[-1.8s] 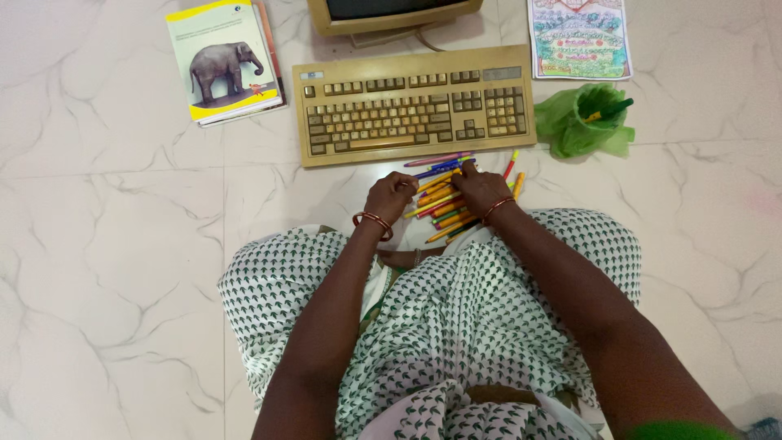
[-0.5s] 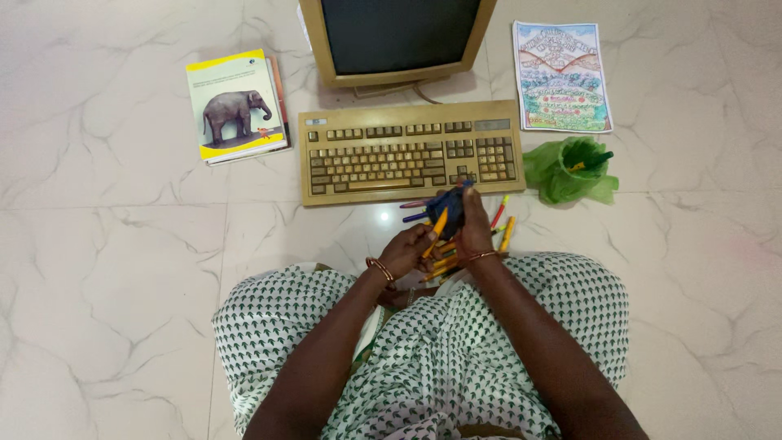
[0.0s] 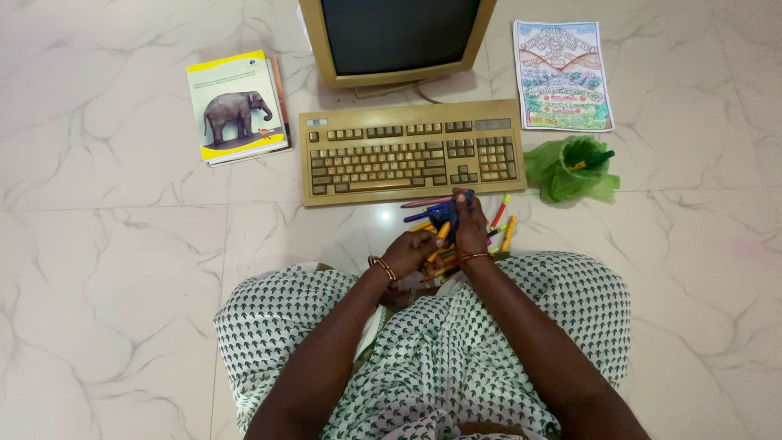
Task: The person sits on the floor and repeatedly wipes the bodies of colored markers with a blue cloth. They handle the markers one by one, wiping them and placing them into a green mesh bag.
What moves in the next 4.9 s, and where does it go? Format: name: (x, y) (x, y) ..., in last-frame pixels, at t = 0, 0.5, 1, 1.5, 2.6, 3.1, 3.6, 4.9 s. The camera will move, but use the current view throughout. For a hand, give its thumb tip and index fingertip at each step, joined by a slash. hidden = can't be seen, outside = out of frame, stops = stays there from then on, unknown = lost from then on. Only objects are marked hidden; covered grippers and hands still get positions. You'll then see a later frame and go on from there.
blue cloth: (447, 216) (465, 205) (447, 215) (438, 217) (431, 215) (428, 211) (419, 213) (448, 218)
orange marker with red cap: (446, 227) (463, 228) (454, 212) (440, 196) (397, 201) (426, 217) hidden (424, 207)
left hand: (441, 242)/(442, 246) (452, 269)/(450, 259) (445, 260)/(433, 255) (436, 248)/(421, 248) (373, 183)/(383, 184) (417, 216)/(420, 203) (410, 207)/(419, 206) (390, 190)/(393, 184)
right hand: (463, 197)/(455, 193) (484, 187)/(472, 182) (459, 194)/(445, 191) (434, 206)/(429, 197) (430, 226)/(430, 208) (430, 217)/(427, 189) (419, 228)/(418, 191) (443, 222)/(437, 222)

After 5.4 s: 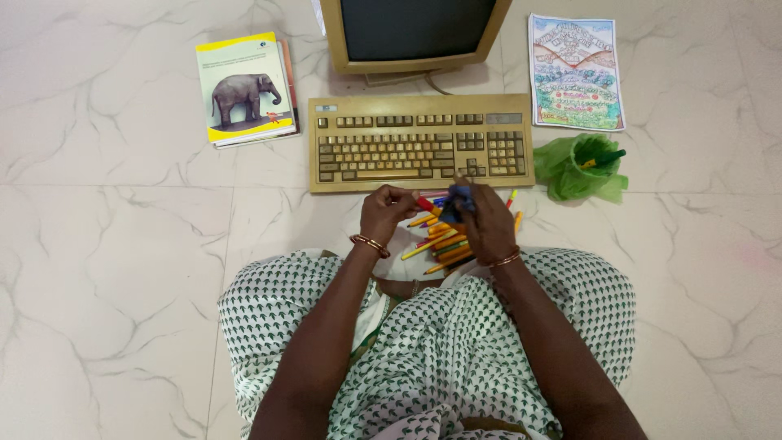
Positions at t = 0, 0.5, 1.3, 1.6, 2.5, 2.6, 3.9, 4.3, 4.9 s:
blue cloth: (456, 203) (427, 221) (435, 221) (440, 227) (438, 226) (435, 224) (553, 188) (660, 155) (588, 168)
orange marker with red cap: (440, 214) (435, 210) (427, 205) (431, 210) hidden hidden (513, 180) (634, 150) (623, 155)
left hand: (414, 194)/(410, 196) (423, 203)/(419, 207) (395, 180)/(390, 184) (402, 185)/(407, 184) (429, 205)/(426, 217) (426, 203)/(425, 212) (440, 228)/(435, 220) (440, 231)/(435, 229) (435, 224)/(432, 223)
right hand: (461, 207)/(460, 177) (438, 232)/(430, 183) (443, 231)/(433, 192) (436, 227)/(434, 215) (428, 224)/(432, 208) (430, 227)/(429, 191) (546, 174)/(556, 169) (661, 142)/(677, 150) (589, 161)/(601, 150)

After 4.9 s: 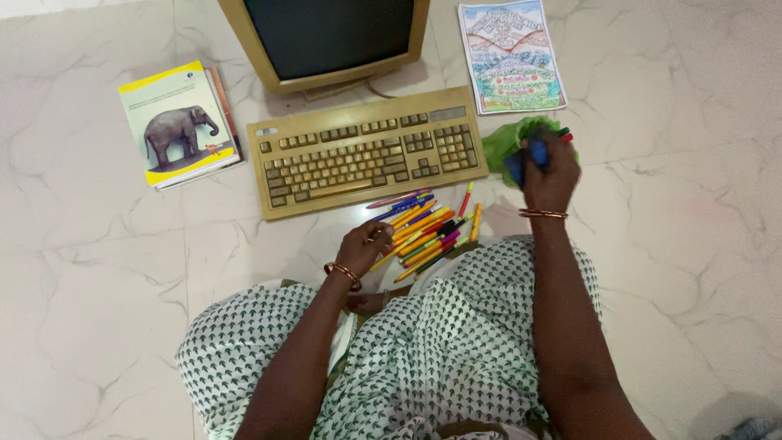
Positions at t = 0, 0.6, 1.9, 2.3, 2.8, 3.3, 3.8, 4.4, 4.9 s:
blue cloth: (528, 158) (456, 199) (448, 211) (454, 196) (419, 196) (446, 184) (427, 199) (433, 195) (425, 196)
orange marker with yellow cap: (420, 222) (420, 222) (412, 224) (413, 209) (406, 181) (421, 211) (413, 198) (418, 207) (413, 188)
left hand: (391, 231)/(390, 230) (398, 242)/(388, 234) (404, 238)/(394, 224) (402, 237)/(390, 229) (402, 222)/(407, 224) (418, 247)/(416, 253) (412, 240)/(408, 249) (414, 247)/(407, 250) (403, 242)/(394, 205)
right hand: (528, 150)/(538, 138) (454, 205)/(454, 195) (441, 212)/(446, 200) (440, 187)/(438, 177) (430, 183)/(424, 172) (437, 173)/(424, 168) (409, 191)/(402, 204) (418, 184)/(414, 199) (407, 195)/(404, 203)

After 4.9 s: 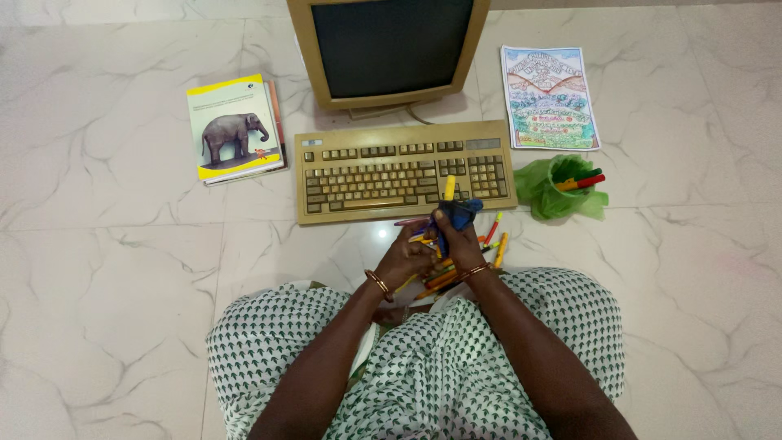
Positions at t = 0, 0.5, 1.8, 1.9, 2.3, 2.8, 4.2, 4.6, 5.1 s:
blue cloth: (456, 216) (436, 226) (458, 211) (437, 220) (429, 229) (412, 238) (428, 231) (417, 237) (424, 235)
orange marker with yellow cap: (446, 208) (422, 211) (429, 238) (428, 241) (431, 243) (422, 236) hidden (422, 230) (408, 220)
left hand: (431, 258)/(424, 222) (408, 217)/(408, 213) (414, 221)/(414, 223) (419, 226)/(419, 227) (412, 227)/(414, 221) (405, 218)/(407, 221) (418, 227)/(419, 222) (400, 213)/(405, 210) (377, 203)/(380, 203)
right hand: (440, 214)/(435, 221) (418, 237)/(417, 227) (455, 218)/(454, 187) (434, 232)/(431, 199) (441, 212)/(409, 201) (410, 236)/(408, 210) (433, 223)/(427, 207) (419, 237)/(415, 217) (427, 244)/(428, 228)

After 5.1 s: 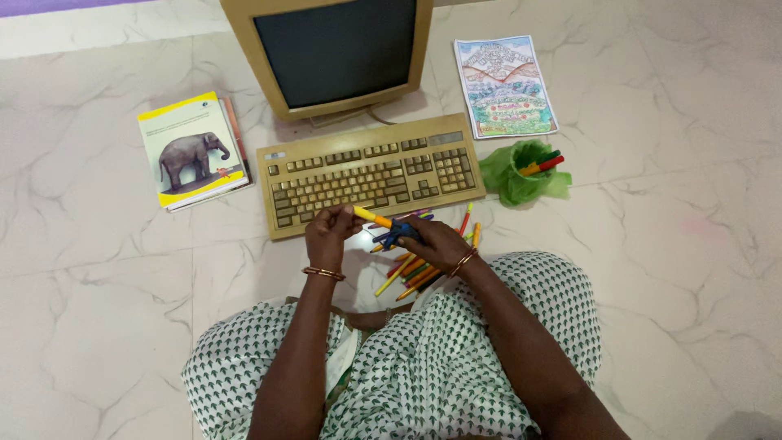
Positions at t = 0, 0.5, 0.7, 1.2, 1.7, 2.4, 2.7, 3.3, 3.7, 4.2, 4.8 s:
blue cloth: (398, 235) (401, 239) (393, 237) (429, 212) (455, 206) (574, 168) (555, 175) (514, 191) (490, 201) (462, 212) (450, 219)
orange marker with yellow cap: (382, 221) (398, 229) (404, 232) (433, 228) (435, 227) (559, 162) (545, 168) stops
thin yellow sketch pen: (393, 276) (393, 276) (393, 276) (393, 276) (393, 276) (393, 276) (393, 276) (404, 258) (399, 248) (384, 238) (335, 253)
left hand: (348, 208)/(350, 208) (388, 228)/(381, 237) (372, 221)/(382, 230) (428, 263)/(424, 258) (424, 261)/(416, 254) (415, 255)/(408, 249) (412, 254)/(405, 249) (401, 269)/(394, 268) (403, 276)/(396, 263) (400, 257)/(390, 247) (404, 237)/(394, 229)
right hand: (401, 243)/(401, 228) (390, 248)/(394, 227) (397, 239)/(401, 225) (440, 198)/(424, 206) (443, 199)/(443, 190) (577, 155)/(586, 155) (549, 161)/(558, 159) (450, 227)/(442, 220) (452, 229)/(448, 219) (450, 226)/(452, 216) (439, 223)/(438, 217)

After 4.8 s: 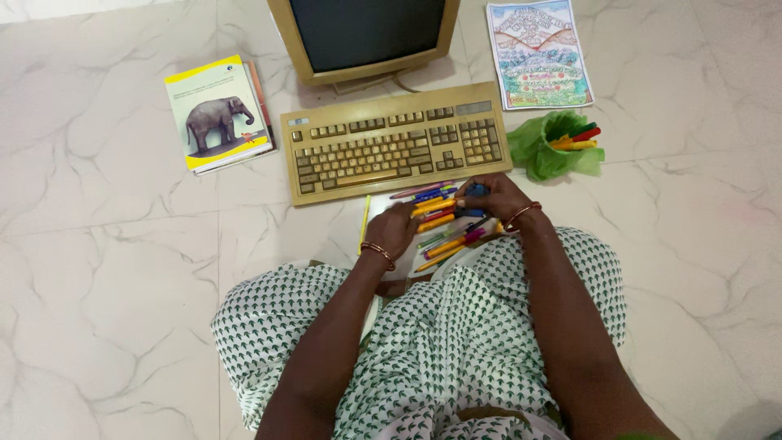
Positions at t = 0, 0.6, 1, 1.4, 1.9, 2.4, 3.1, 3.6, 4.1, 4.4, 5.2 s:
blue cloth: (473, 199) (434, 200) (461, 185) (455, 197) (429, 211) (418, 228) (448, 206) (430, 200) (418, 207) (429, 201) (447, 185)
orange marker with orange cap: (437, 205) (437, 190) (443, 207) (445, 207) (423, 190) (407, 190) (386, 190) (428, 221) (411, 204) (401, 193) (433, 216)
left hand: (425, 215)/(415, 207) (430, 217)/(430, 239) (439, 227)/(428, 229) (441, 220)/(444, 251) (406, 199)/(412, 204) (410, 198)/(417, 206) (344, 170)/(357, 170) (418, 208)/(421, 211) (399, 192)/(403, 199) (371, 175)/(378, 182) (401, 192)/(400, 196)
right hand: (461, 203)/(460, 197) (424, 195)/(432, 184) (470, 168)/(457, 182) (465, 169)/(445, 180) (425, 199)/(423, 203) (414, 209)/(410, 202) (445, 188)/(450, 200) (425, 204)/(430, 196) (418, 215)/(417, 204) (425, 211)/(427, 201) (447, 190)/(446, 175)

